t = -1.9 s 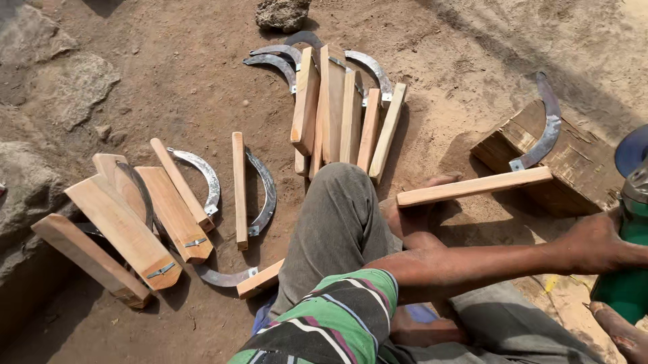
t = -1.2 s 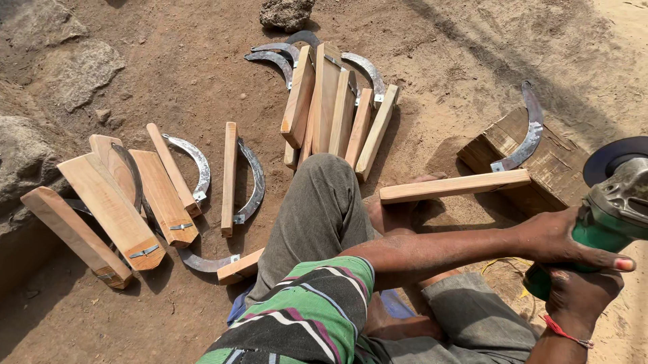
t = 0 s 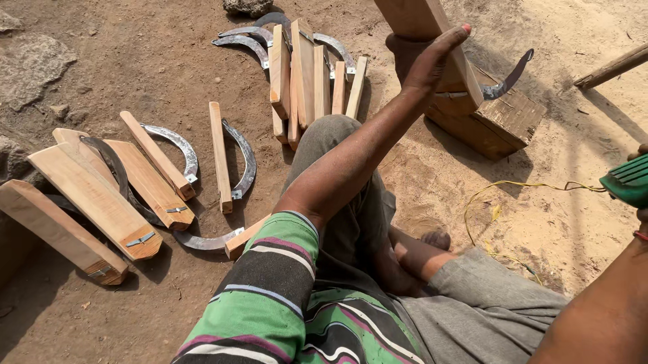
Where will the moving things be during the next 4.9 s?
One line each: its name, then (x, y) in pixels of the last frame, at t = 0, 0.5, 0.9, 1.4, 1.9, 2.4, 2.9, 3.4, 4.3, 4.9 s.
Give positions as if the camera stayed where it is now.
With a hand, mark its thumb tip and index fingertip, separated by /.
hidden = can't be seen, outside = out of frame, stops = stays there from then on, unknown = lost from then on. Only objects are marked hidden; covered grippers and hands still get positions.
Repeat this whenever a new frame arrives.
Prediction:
green angle grinder: (630, 180) (565, 160) (526, 154) (507, 160) (517, 150) (515, 148) (511, 162) (501, 174) (460, 158) (524, 148)
curved blade on thick wooden base: (435, 45) (405, 73) (414, 79) (398, 71) (396, 76) (397, 78) (397, 83) (403, 93) (400, 79) (394, 74)
left hand: (467, 25)/(457, 23) (428, 72)/(402, 64) (425, 70)/(402, 65) (414, 70)/(395, 69) (407, 75)/(396, 76) (406, 75)/(403, 80) (407, 75)/(404, 81) (408, 76)/(400, 79) (421, 77)/(411, 87) (407, 80)/(398, 79)
right hand: (617, 173)/(630, 158) (534, 178)/(548, 171) (502, 177)/(524, 160) (490, 188)/(513, 174) (494, 183)/(519, 170) (501, 184)/(526, 167) (495, 196)/(518, 183) (473, 202)/(499, 188) (443, 189)/(466, 178) (498, 176)/(524, 169)

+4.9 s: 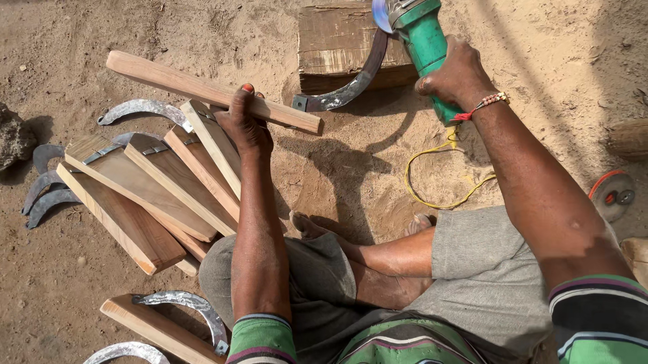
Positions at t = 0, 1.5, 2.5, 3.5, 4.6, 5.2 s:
green angle grinder: (423, 38) (382, 118) (412, 57) (388, 114) (394, 111) (432, 23)
curved blade on thick wooden base: (223, 96) (217, 96) (234, 104) (226, 77) (232, 72) (233, 69)
left hand: (242, 85)/(233, 82) (238, 90)/(229, 84) (229, 84)/(236, 81) (270, 76)/(213, 70) (277, 79)/(225, 66) (286, 79)/(230, 60)
right hand: (421, 94)/(439, 60) (391, 163)/(405, 136) (421, 113)/(437, 85) (395, 162)/(408, 133) (398, 155)/(400, 133) (439, 72)/(452, 43)

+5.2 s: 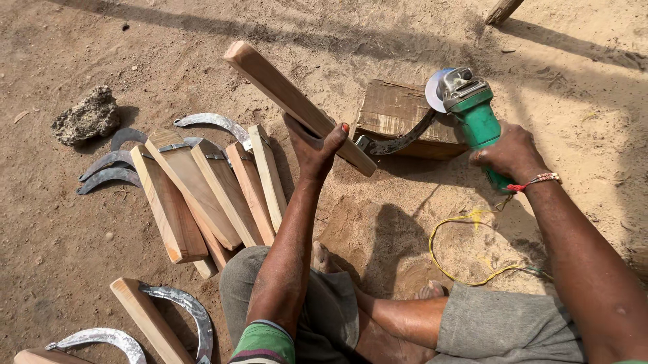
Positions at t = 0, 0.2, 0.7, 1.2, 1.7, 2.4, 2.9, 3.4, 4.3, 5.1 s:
green angle grinder: (476, 119) (500, 120) (468, 180) (446, 177) (492, 149) (473, 144) (473, 144) (471, 144) (471, 149) (463, 138)
curved blade on thick wooden base: (306, 113) (327, 122) (408, 249) (406, 257) (405, 254) (415, 257) (418, 258) (422, 257) (423, 257) (286, 136)
left hand: (348, 132)/(305, 106) (381, 161)/(337, 116) (427, 282)/(439, 279) (428, 287)/(438, 281) (427, 290)/(436, 287) (440, 295)/(450, 294) (447, 293)/(457, 289) (442, 289)/(459, 283) (438, 292)/(462, 280) (285, 126)/(257, 108)
right hand: (476, 160)/(490, 139) (490, 163)/(499, 150) (478, 224)/(477, 204) (455, 216)/(463, 194) (482, 190)/(499, 171) (475, 187)/(494, 166) (468, 186)/(489, 166) (465, 187)/(486, 166) (463, 192)/(484, 173) (460, 181)/(472, 159)

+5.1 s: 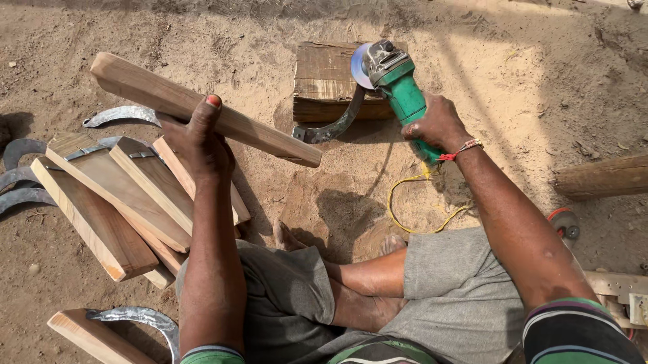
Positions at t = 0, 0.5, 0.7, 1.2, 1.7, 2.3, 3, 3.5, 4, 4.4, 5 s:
green angle grinder: (401, 91) (364, 151) (387, 129) (368, 136) (394, 98) (422, 138) (419, 108) (372, 142) (418, 70) (476, 120) (498, 112)
curved blade on thick wooden base: (215, 116) (214, 120) (212, 118) (211, 118) (208, 114) (360, 211) (362, 211) (230, 92) (218, 106) (301, 73) (345, 41)
left hand: (209, 104)/(174, 89) (210, 106)/(170, 91) (205, 101)/(170, 86) (204, 102)/(167, 89) (186, 90)/(187, 89) (395, 249)/(404, 244) (395, 247)/(403, 234) (248, 89)/(192, 63) (231, 95)/(183, 72) (309, 34)/(224, 0) outside
right hand: (404, 135)/(413, 111) (373, 194)/(378, 175) (390, 169)/(400, 148) (371, 175)/(383, 154) (392, 139)/(405, 116) (430, 179)/(428, 159) (418, 146)/(433, 128) (384, 179)/(385, 161) (413, 105)/(421, 87) (454, 154)/(459, 140) (472, 142)/(476, 127)

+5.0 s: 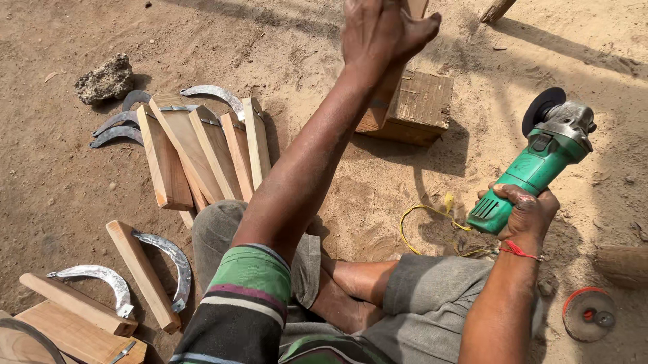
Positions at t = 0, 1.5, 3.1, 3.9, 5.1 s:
green angle grinder: (535, 164) (543, 167) hidden (514, 199) (479, 164)
curved blade on thick wooden base: (390, 66) (380, 99) (32, 349) (55, 338) (55, 338)
curved blade on reddish wooden base: (164, 157) (164, 157) (164, 157) hidden (376, 193)
left hand: (425, 18)/outside (398, 96)/(364, 33) (58, 242)/(8, 245) unknown
right hand: (500, 187)/(510, 175) (508, 189)/(518, 177) (440, 188)/(444, 180) (500, 186)/(506, 177) (466, 196)/(479, 181)

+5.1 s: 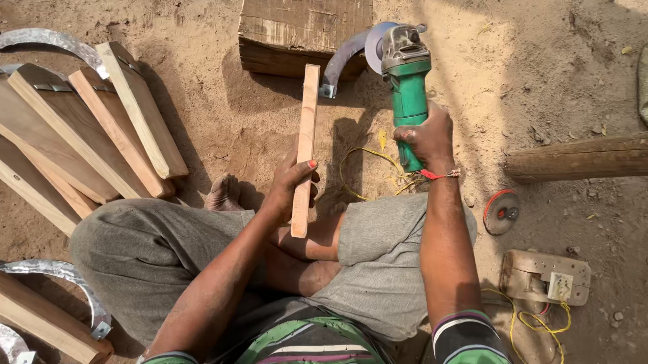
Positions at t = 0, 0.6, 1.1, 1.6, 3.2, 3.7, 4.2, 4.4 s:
green angle grinder: (407, 91) (400, 62) (384, 79) (385, 58) hidden hidden (386, 64) (397, 65)
curved blade on reddish wooden base: (306, 144) (306, 126) (301, 123) (304, 121) hidden (307, 109) (307, 107) (303, 131)
left hand: (317, 163)/(303, 135) (313, 142)/(310, 115) (308, 136)/(303, 122) (316, 125)/(312, 129) (337, 128)/(325, 122) (331, 139)/(317, 127) (319, 147)/(305, 126) (317, 163)/(299, 120)
right hand: (398, 129)/(408, 110) (395, 106)/(408, 75) (384, 118)/(398, 84) (377, 103)/(394, 66) unknown

